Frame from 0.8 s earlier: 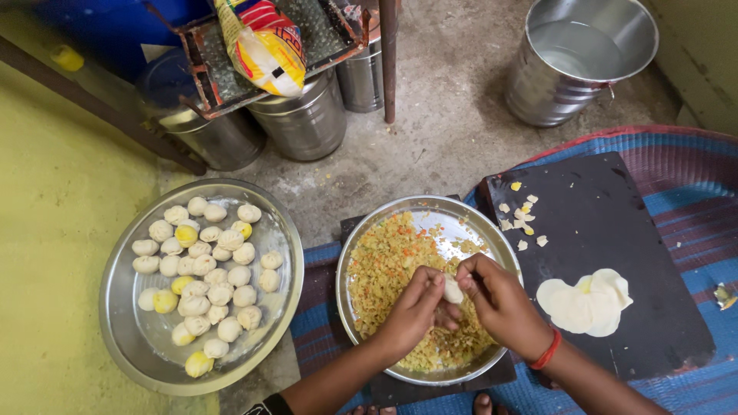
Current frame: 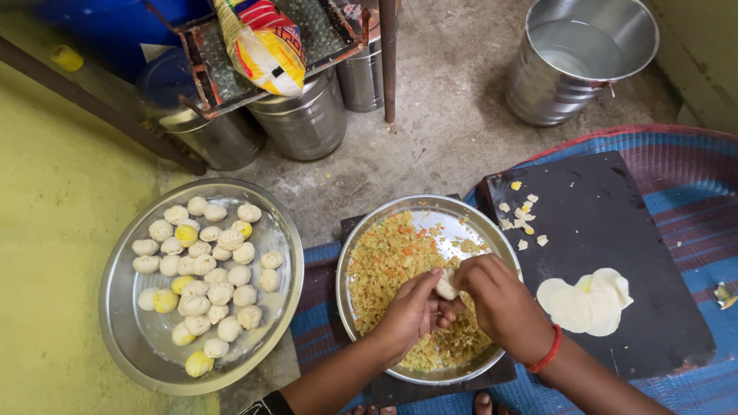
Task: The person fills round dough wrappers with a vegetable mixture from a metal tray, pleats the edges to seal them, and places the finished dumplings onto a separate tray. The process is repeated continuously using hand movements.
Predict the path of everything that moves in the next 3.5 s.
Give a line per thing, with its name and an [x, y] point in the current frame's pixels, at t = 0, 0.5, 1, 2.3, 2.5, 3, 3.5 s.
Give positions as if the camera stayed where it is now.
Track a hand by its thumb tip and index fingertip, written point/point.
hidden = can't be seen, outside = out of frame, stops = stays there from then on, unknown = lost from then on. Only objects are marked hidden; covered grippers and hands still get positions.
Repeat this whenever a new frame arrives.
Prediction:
white filled dumpling: [446, 286] [440, 292] [427, 281] hidden hidden [206, 268] [206, 268]
left hand: [434, 269]/[453, 288] [429, 278]/[446, 292] [436, 278]/[442, 281] [282, 253]/[266, 235] [286, 252]/[274, 237] [309, 259]/[303, 242] [386, 284]/[384, 266]
right hand: [476, 295]/[460, 281] [470, 308]/[457, 292] [537, 221]/[531, 211] [570, 289]/[578, 287] [574, 292]/[583, 289] [540, 307]/[545, 294] [566, 287]/[563, 289]

